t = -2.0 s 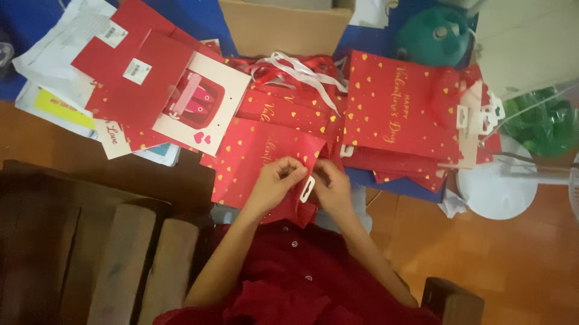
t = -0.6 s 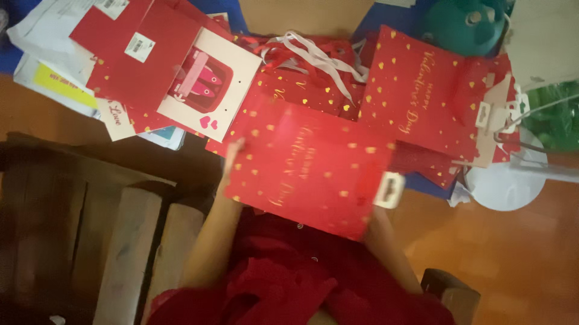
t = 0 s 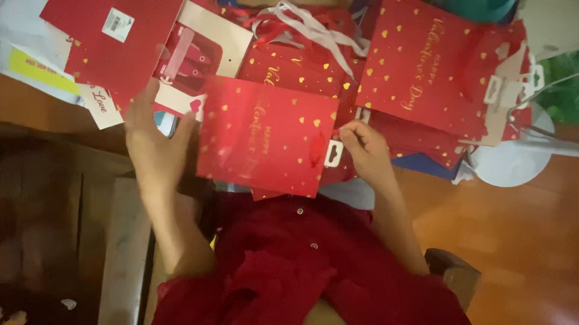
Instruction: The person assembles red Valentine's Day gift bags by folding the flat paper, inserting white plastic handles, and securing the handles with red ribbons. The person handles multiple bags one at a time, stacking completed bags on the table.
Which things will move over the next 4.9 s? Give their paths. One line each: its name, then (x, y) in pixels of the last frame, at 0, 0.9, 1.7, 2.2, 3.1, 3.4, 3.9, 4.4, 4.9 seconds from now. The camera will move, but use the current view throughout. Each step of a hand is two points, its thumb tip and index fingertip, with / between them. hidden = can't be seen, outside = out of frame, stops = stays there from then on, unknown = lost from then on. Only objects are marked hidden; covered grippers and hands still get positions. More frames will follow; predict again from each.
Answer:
red Valentine's Day gift bag with gold hearts: (268, 137) (264, 136) (264, 135) (266, 140) (270, 145) (271, 151) (274, 162) stops
left hand: (191, 112)/(157, 81) (302, 139)/(299, 135) (306, 137)/(304, 128) (307, 139)/(304, 132) (314, 148)/(307, 140) (307, 143)/(301, 139) (316, 161)/(311, 157) (315, 164)/(310, 156) (309, 162)/(310, 156)
right hand: (341, 132)/(338, 137) (327, 136)/(324, 134) (321, 136)/(320, 132) (321, 141)/(320, 137) (325, 147)/(324, 141) (324, 159)/(324, 146) (325, 166)/(328, 158) (325, 160)/(324, 156) (328, 160)/(326, 156)

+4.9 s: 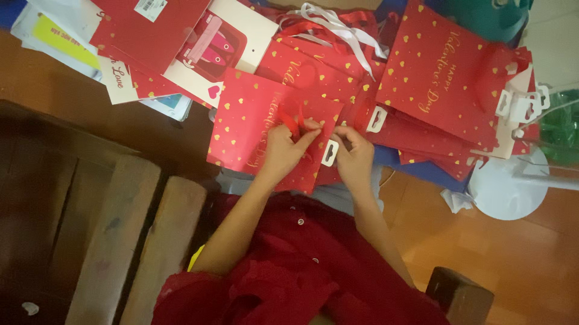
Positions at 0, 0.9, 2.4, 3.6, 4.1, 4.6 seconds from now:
red Valentine's Day gift bag with gold hearts: (274, 130) (274, 131) (294, 127) (292, 121) stops
left hand: (315, 131)/(316, 126) (317, 137)/(317, 124) (341, 176)/(326, 148) (325, 150)/(319, 147) stops
right hand: (333, 135)/(330, 131) (333, 134)/(332, 134) (352, 130)/(349, 129) (329, 153)/(332, 146) (333, 153)/(337, 143) (354, 144)/(359, 139)

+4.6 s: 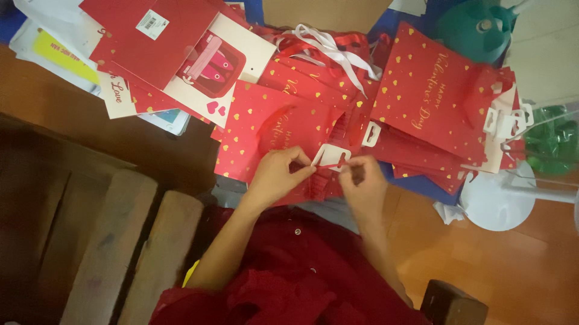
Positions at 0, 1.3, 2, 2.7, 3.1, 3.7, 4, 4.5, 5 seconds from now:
left hand: (313, 169)/(305, 166) (314, 168)/(308, 166) (315, 171)/(308, 168) (313, 169)/(307, 167) (314, 170)/(307, 168) (318, 172)/(312, 168) (315, 177)/(316, 168) (310, 180)/(314, 173) (311, 173)/(312, 171)
right hand: (341, 165)/(346, 161) (320, 171)/(321, 165) (321, 175)/(327, 166) (317, 172)/(321, 164) (327, 168)/(334, 157) (323, 174)/(328, 166) (324, 173)/(327, 169) (326, 174)/(329, 169) (335, 173)/(325, 167)

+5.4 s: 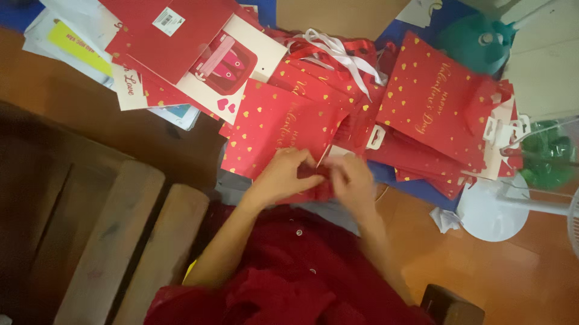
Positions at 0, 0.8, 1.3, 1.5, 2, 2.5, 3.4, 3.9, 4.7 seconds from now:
red Valentine's Day gift bag with gold hearts: (283, 141) (276, 148) (287, 156) (314, 116) (288, 147) (286, 147) (288, 160) (290, 167) (304, 170)
left hand: (318, 182)/(310, 168) (309, 173)/(303, 168) (297, 182)/(294, 177) (293, 234)/(286, 238) (338, 170)/(329, 151) (329, 162)/(327, 157) (320, 191)/(324, 182) (326, 180)/(326, 174) (317, 157)/(314, 147)
right hand: (337, 163)/(331, 155) (354, 161)/(331, 140) (341, 171)/(335, 159) (358, 158)/(363, 180) (347, 174)/(345, 156) (351, 175)/(342, 159) (320, 181)/(330, 164) (322, 181)/(333, 170) (341, 187)/(341, 168)

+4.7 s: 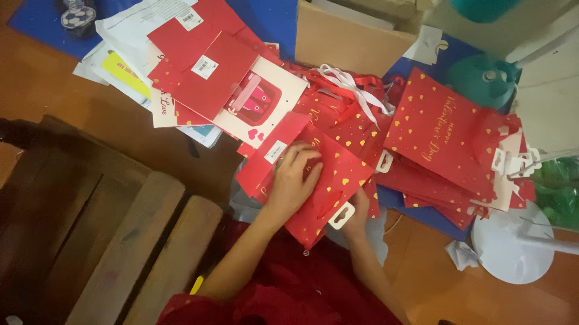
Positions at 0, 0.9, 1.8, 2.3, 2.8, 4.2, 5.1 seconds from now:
red Valentine's Day gift bag with gold hearts: (306, 179) (310, 174) (340, 193) (342, 200) (329, 189) (334, 210) (361, 191)
cream and red gift bag with pink picture: (232, 93) (232, 93) (259, 122) (278, 140) (277, 141) (274, 170) (274, 170)
left hand: (319, 166)/(316, 156) (289, 147)/(289, 141) (307, 186)/(305, 132) (307, 180)/(301, 121) (297, 169)/(290, 113) (265, 123)/(271, 128) (306, 158)/(312, 150)
right hand: (342, 198)/(342, 180) (350, 200)/(342, 187) (381, 203)/(379, 188) (391, 199)/(385, 187) (395, 194)/(381, 190) (361, 231)/(359, 224) (369, 197)/(372, 194)

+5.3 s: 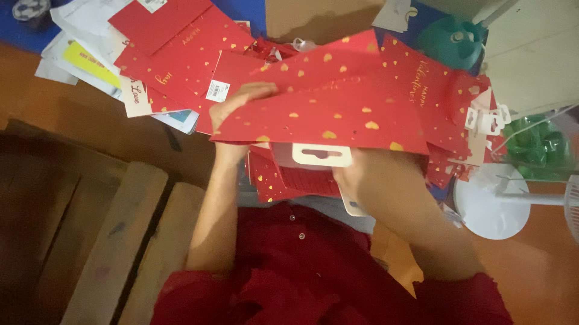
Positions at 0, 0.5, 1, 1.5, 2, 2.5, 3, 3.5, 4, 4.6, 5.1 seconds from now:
red Valentine's Day gift bag with gold hearts: (326, 113) (328, 122) (323, 101) (319, 106) (296, 106) (306, 115) (303, 115) (306, 124) (302, 133) (302, 137) (297, 136)
left hand: (264, 101)/(272, 88) (270, 105)/(278, 99) (266, 104)/(270, 87) (257, 89)/(256, 79) (225, 95)/(254, 74) (235, 89)/(272, 68) (223, 77)/(251, 64) (315, 119)/(276, 77) (323, 128)/(324, 113) (326, 129)/(322, 124) (330, 147)/(325, 146)
right hand: (348, 161)/(354, 158) (333, 123)/(327, 119) (327, 142)/(332, 137) (328, 138)/(324, 118) (313, 134)/(306, 116) (275, 201)/(266, 170) (333, 163)/(366, 171) (337, 146)/(339, 140) (345, 166)/(337, 143) (351, 151)/(346, 141) (353, 148)/(347, 143)

